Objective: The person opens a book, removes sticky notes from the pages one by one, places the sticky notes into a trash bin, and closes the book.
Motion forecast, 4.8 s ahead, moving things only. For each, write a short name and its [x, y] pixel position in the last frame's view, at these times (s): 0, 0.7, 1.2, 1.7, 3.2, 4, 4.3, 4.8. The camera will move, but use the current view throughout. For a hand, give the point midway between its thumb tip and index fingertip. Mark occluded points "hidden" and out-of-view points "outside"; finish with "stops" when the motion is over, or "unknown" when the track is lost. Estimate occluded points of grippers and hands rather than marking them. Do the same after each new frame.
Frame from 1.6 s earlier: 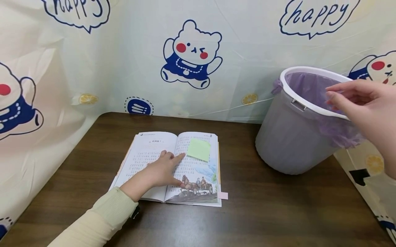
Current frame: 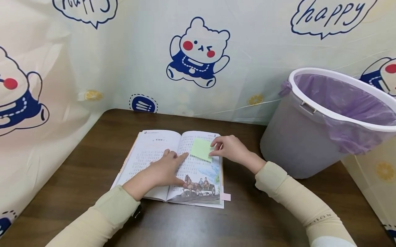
green square sticky note: [202, 150] [200, 149] [201, 147] [204, 144] [223, 131] [228, 128] [230, 127] [235, 126]
right hand: [204, 152] [196, 157] [197, 154] [204, 149] [227, 137] [232, 133] [235, 132] [242, 131]

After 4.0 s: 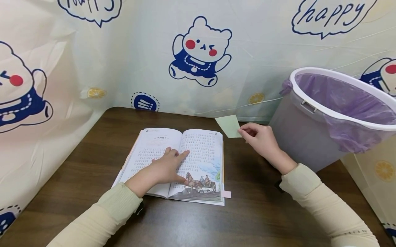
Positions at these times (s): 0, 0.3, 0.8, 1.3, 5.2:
green square sticky note: [229, 126] [231, 125] [237, 124] [243, 118] hidden
right hand: [233, 131] [236, 130] [243, 130] [253, 125] unknown

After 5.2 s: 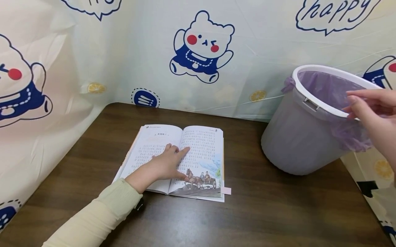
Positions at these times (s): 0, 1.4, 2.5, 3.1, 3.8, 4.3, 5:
pink sticky note strip: [226, 191] [226, 191] [226, 191] [225, 187] [220, 181] [211, 179] [211, 180]
left hand: [183, 163] [183, 163] [183, 162] [181, 160] [175, 157] unknown

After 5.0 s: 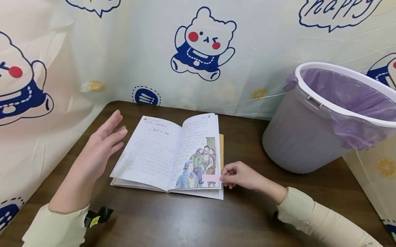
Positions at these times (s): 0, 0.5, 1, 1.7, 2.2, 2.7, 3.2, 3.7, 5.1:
pink sticky note strip: [212, 178] [212, 178] [214, 181] [216, 185] [216, 185] [217, 184] [218, 184] [222, 177] [268, 141]
left hand: [119, 121] [187, 149] [197, 176] [195, 184] [195, 184] [194, 182] [193, 181] [191, 180] [190, 179]
right hand: [215, 182] [216, 182] [217, 185] [220, 189] [221, 188] [221, 189] [223, 188] [229, 182] [277, 149]

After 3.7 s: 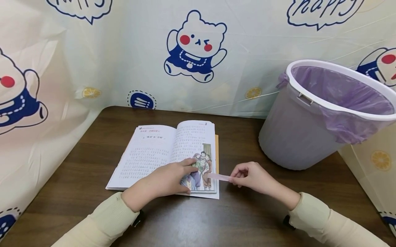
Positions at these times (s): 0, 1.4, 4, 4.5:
pink sticky note strip: [218, 177] [261, 140] [363, 87] hidden
right hand: [226, 182] [270, 147] [368, 94] [360, 97]

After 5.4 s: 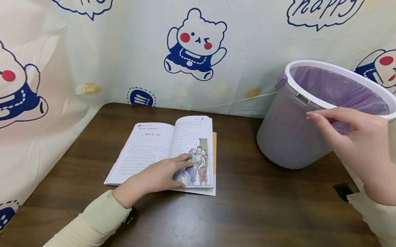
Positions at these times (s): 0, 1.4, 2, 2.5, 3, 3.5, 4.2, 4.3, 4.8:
paperback book with orange and white cover: [168, 154] [168, 154] [165, 154] [143, 153] [142, 154] [164, 152] [187, 147] [187, 146] [200, 151]
left hand: [183, 176] [146, 137] [107, 152] [111, 142] [116, 144] [142, 147] [167, 143] [167, 143] [167, 149]
right hand: [307, 115] [220, 162] [205, 159] [170, 155] [148, 167] [180, 155] [202, 143] [202, 141] [206, 137]

